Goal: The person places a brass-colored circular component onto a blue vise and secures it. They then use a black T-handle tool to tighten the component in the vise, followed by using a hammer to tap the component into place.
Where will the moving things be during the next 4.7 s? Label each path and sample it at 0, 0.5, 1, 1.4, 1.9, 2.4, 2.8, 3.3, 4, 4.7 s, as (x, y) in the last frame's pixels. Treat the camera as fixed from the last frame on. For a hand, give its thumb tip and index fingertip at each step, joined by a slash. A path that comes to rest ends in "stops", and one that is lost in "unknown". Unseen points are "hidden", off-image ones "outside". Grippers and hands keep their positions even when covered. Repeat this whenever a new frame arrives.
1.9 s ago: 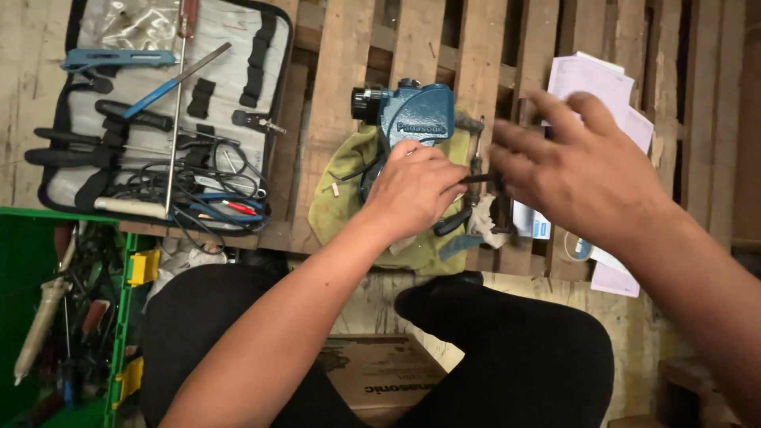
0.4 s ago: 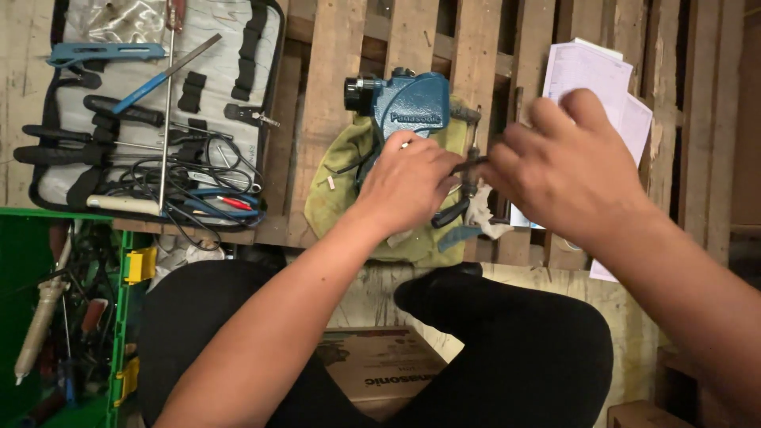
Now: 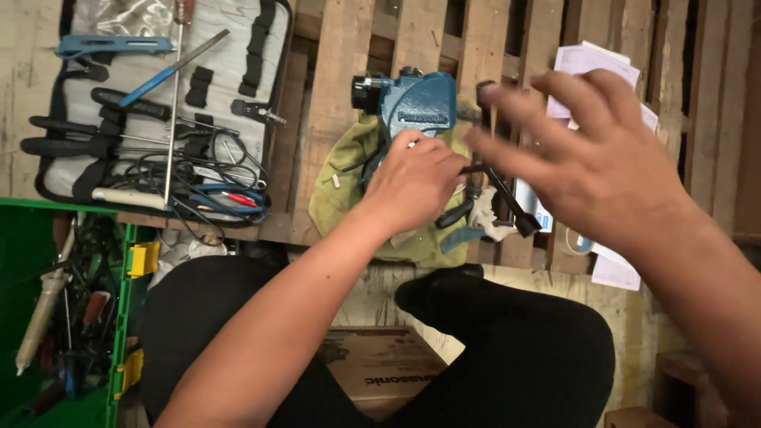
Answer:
black T-handle socket wrench: (490, 169) (504, 169) (507, 175) (494, 167) (488, 174) (504, 180) (491, 190) (500, 177) (494, 171) (505, 165)
right hand: (556, 172)/(471, 132) (496, 148)/(531, 189) (492, 154)/(541, 206) (492, 188)/(489, 154) (517, 186)/(472, 131) (513, 143)/(538, 183) (468, 194)/(496, 190) (492, 143)/(562, 31) (487, 182)/(516, 201) (489, 168)/(524, 175)

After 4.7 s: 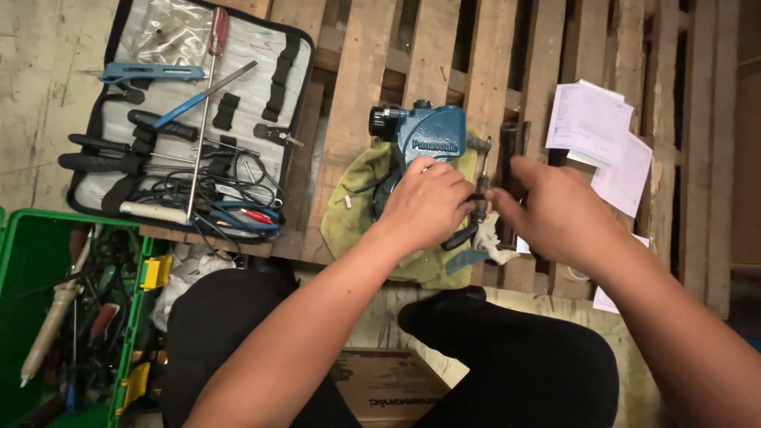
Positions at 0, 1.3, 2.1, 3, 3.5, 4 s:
black T-handle socket wrench: (509, 193) (470, 163) (474, 204) (460, 190) (455, 204) (450, 211)
left hand: (474, 203)/(465, 196) (407, 219)/(408, 169) (405, 222)/(426, 160) (409, 223)/(427, 166) (440, 229)/(434, 216) (443, 222)/(459, 211)
right hand: (494, 195)/(527, 202) (434, 167)/(446, 159) (469, 210)/(456, 215) (438, 210)/(456, 203) (455, 196)/(457, 205) (465, 222)/(468, 203)

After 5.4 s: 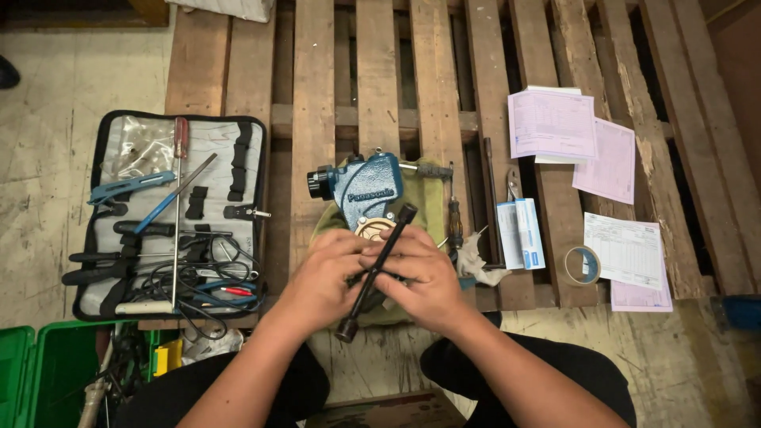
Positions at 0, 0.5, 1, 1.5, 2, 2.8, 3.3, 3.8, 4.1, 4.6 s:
black T-handle socket wrench: (376, 270) (384, 257) (450, 217) (410, 238) (423, 230) (425, 225) (429, 228) (443, 222) (446, 214) (442, 225)
left hand: (375, 278)/(377, 271) (377, 276)/(369, 268) (396, 267)/(392, 215) (395, 269)/(393, 222) (396, 266)/(393, 221) (416, 239)/(416, 231) (413, 252)/(406, 207) (406, 248)/(394, 227) stops
right hand: (370, 274)/(365, 260) (371, 270)/(372, 260) (441, 219)/(427, 219) (409, 243)/(398, 236) (412, 237)/(404, 232) (464, 243)/(390, 217) (469, 246)/(401, 234) (428, 236)/(431, 229) (414, 230)/(430, 218) (408, 237)/(424, 233)

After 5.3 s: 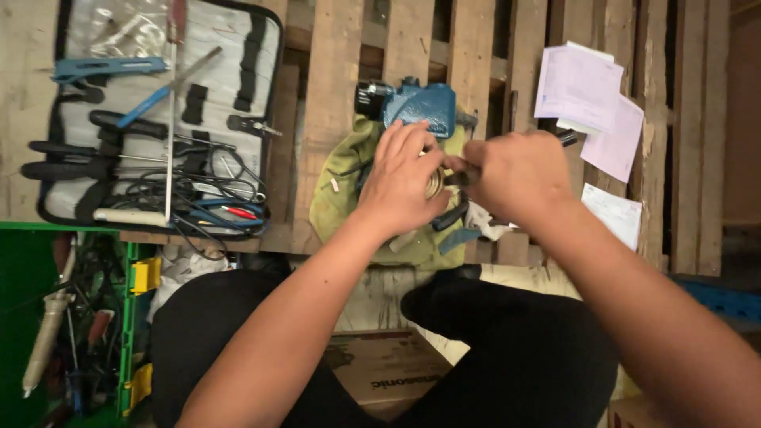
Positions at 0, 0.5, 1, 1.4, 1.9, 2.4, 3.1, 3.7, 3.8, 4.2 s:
black T-handle socket wrench: (499, 164) (472, 134) (466, 137) (450, 129) (430, 117) (441, 130) (439, 129) (439, 132) (445, 128) (463, 140)
left hand: (446, 196)/(441, 166) (407, 230)/(397, 116) (431, 212)/(395, 118) (434, 222)/(416, 132) (423, 154)/(429, 134) (421, 178)/(410, 124) (443, 224)/(426, 139) (439, 213)/(416, 130) (439, 207)/(418, 133) (444, 207)/(421, 135)
right hand: (470, 176)/(480, 172) (444, 145)/(449, 144) (437, 168)/(437, 148) (423, 147)/(444, 145) (428, 138)/(440, 123) (472, 137)/(401, 133) (424, 135)/(457, 173) (399, 158)/(416, 136) (414, 143)/(439, 142) (434, 152)/(452, 154)

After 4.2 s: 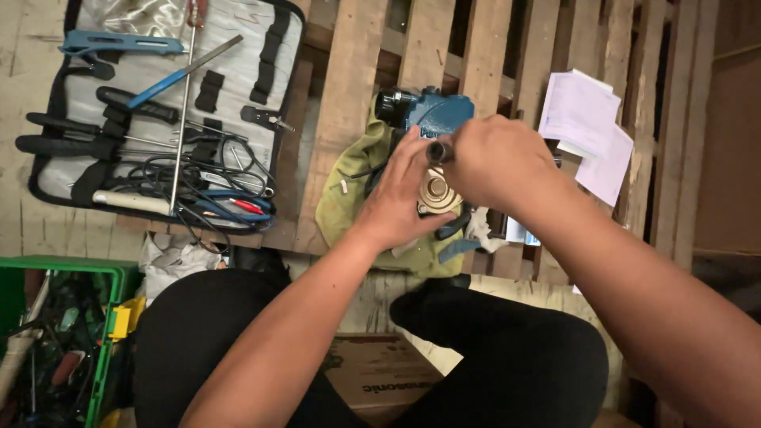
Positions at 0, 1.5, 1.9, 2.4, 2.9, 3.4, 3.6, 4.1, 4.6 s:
black T-handle socket wrench: (482, 155) (472, 146) (473, 146) (505, 201) (489, 222) (469, 202) (484, 218) (478, 196) (458, 194)
left hand: (455, 218)/(441, 145) (458, 215)/(412, 132) (454, 215)/(411, 137) (454, 217)/(424, 135) (445, 220)/(438, 152) (443, 209)/(436, 153) (440, 210)/(436, 150) (454, 223)/(433, 151) (458, 235)/(430, 155)
right hand: (453, 164)/(468, 167) (414, 146)/(461, 159) (424, 120)/(462, 155) (460, 195)/(475, 214) (461, 230)/(460, 227) (434, 197)/(444, 209) (431, 210)/(459, 215) (440, 184)/(460, 200) (447, 212)/(455, 229)

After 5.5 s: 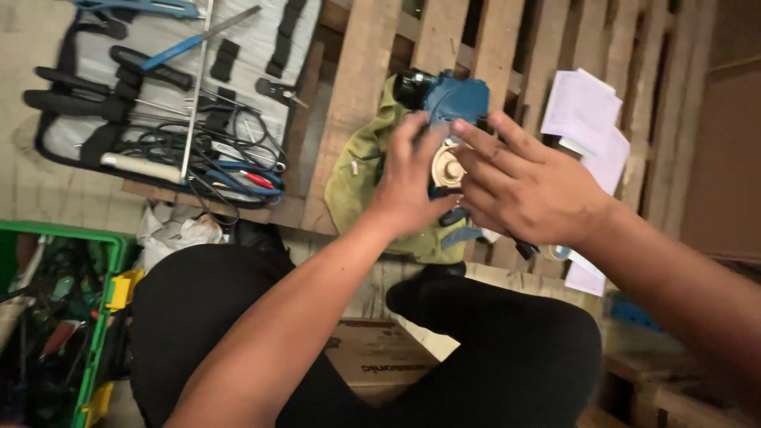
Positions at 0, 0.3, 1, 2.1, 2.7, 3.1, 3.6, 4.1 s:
black T-handle socket wrench: (497, 193) (500, 193) (492, 178) (556, 173) (532, 171) (539, 166) (521, 136) (487, 100)
left hand: (461, 193)/(445, 127) (460, 202)/(429, 108) (449, 183)/(457, 126) (471, 199)/(461, 128) (472, 196)/(456, 131) (465, 200)/(440, 103) (465, 192)/(441, 106) (464, 193)/(437, 124)
right hand: (455, 212)/(465, 172) (463, 190)/(495, 187) (456, 167)/(466, 171) (518, 172)/(522, 167) (490, 163)/(517, 170) (503, 161)/(521, 167) (487, 142)/(495, 151) (458, 102)/(467, 109)

